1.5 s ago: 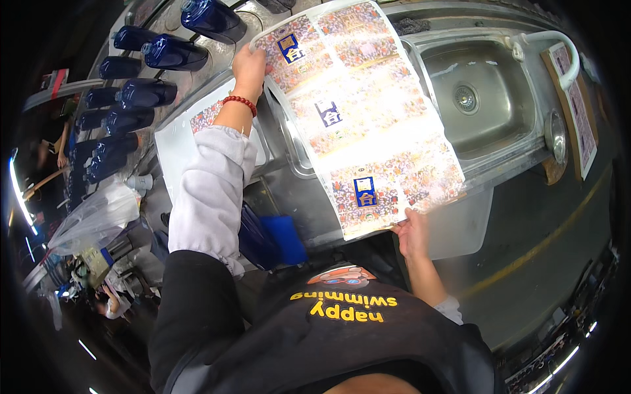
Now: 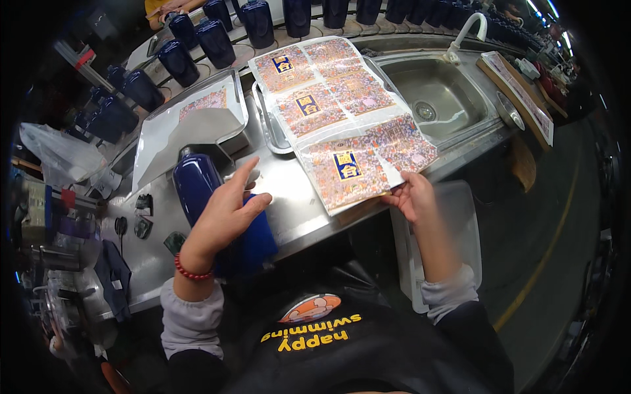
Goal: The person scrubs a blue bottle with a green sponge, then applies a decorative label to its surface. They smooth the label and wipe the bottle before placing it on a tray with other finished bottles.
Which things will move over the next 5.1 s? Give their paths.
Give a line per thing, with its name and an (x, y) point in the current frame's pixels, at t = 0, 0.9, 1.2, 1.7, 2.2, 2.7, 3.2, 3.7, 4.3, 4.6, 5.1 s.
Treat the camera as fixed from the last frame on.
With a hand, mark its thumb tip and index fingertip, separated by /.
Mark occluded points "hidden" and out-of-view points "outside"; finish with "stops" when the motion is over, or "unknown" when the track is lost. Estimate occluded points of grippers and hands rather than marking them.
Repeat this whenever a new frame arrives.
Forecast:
large patterned decal sheet: (340, 110) (327, 105) (327, 105) (327, 105) (327, 105) (327, 105) (330, 103) (330, 101) (330, 102) (328, 101) (335, 105)
dark blue bottle: (202, 192) (202, 192) (202, 192) (202, 192) (203, 197) (207, 205) (213, 211) (212, 213) (210, 214) (209, 211) (208, 209)
flat dark green scraper: (175, 242) (175, 242) (183, 240) (161, 231) hidden hidden hidden hidden hidden hidden hidden
floral label with gold characters: (284, 67) (280, 70) (280, 70) (280, 70) (280, 70) (280, 70) (282, 73) (274, 69) (266, 60) (262, 54) (253, 40)
left hand: (270, 194)/(257, 159) (229, 250)/(200, 224) (204, 250)/(175, 235) (185, 258)/(168, 236) (192, 235)/(182, 212) (201, 248)/(188, 227) (210, 259)/(193, 236) (211, 261)/(190, 236) (208, 259)/(192, 235) (205, 255)/(190, 231) (203, 248)/(188, 225)
right hand: (403, 172)/(390, 168) (301, 179)/(300, 170) (266, 174)/(266, 167) (170, 277)/(176, 192) (333, 91)/(313, 83) (306, 52)/(284, 51) (310, 54)/(303, 48) (305, 53)/(302, 49) (285, 45)/(286, 43) (284, 37)/(285, 34) (277, 16)/(280, 14)

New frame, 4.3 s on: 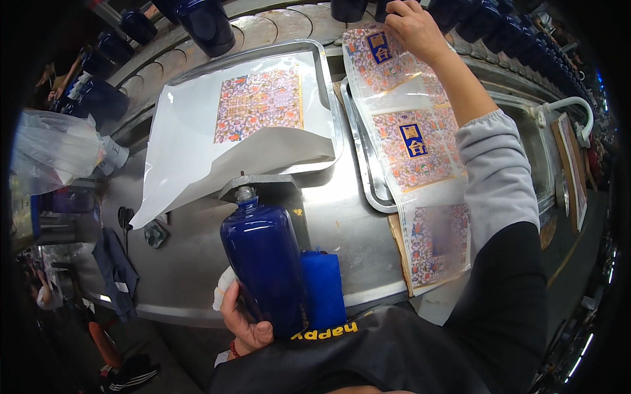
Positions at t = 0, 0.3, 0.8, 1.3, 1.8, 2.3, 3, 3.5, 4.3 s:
dark blue bottle: (264, 266) (263, 264) (263, 262) (265, 260) (256, 257) (248, 263) (291, 263) (284, 268) (293, 251)
floral label with gold characters: (381, 54) (385, 47) (400, 30) (480, 84) (512, 116) (495, 156) (518, 159) (525, 134) (480, 323)
left hand: (265, 327)/(233, 280) (264, 327)/(233, 278) (262, 321)/(229, 271) (261, 316)/(228, 267) (244, 315)/(217, 265) (241, 316)/(209, 269) (314, 324)/(260, 271) (294, 327)/(240, 267) (309, 299)/(264, 272)
right hand: (391, 31)/(393, 28) (396, 20)/(399, 18) outside outside (522, 115)/(525, 124) (500, 162)/(504, 166) (531, 143)/(535, 141) (536, 89)/(544, 93) (522, 148)/(545, 150)

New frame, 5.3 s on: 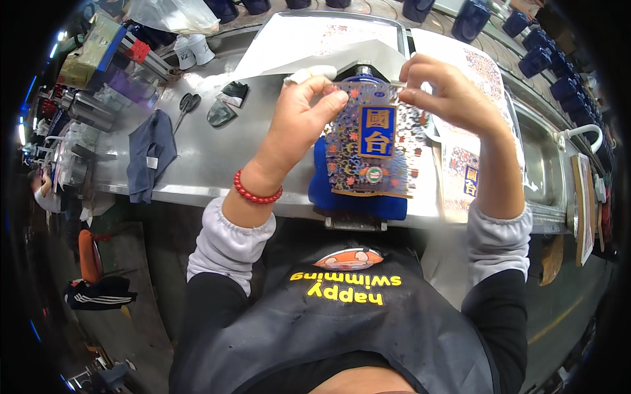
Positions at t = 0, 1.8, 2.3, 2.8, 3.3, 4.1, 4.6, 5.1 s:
floral label with gold characters: (376, 138) (369, 134) stops
left hand: (346, 92)/(343, 102) (368, 164)/(343, 95) (363, 212)/(338, 123) (348, 181)/(333, 116) (353, 175)/(340, 108) (360, 161)/(344, 92) (357, 172)/(343, 94) (353, 188)/(348, 98)
right hand: (397, 94)/(417, 95) (384, 147)/(391, 102) (392, 159)/(397, 109) (383, 173)/(390, 116) (383, 177)/(394, 114) unknown

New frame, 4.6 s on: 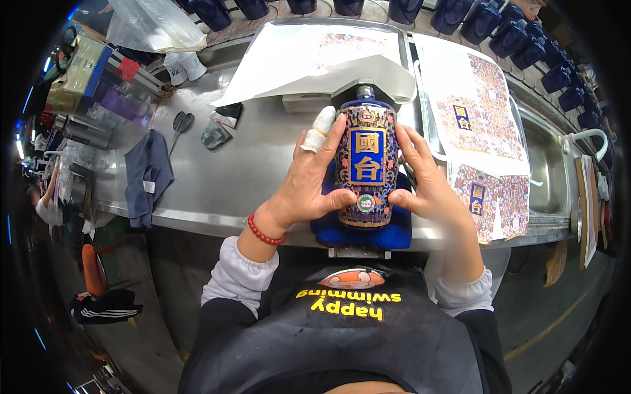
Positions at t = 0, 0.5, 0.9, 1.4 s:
left hand: (358, 205)/(342, 118) (354, 220)/(348, 124) stops
right hand: (384, 203)/(394, 126) (384, 224)/(396, 129) stops

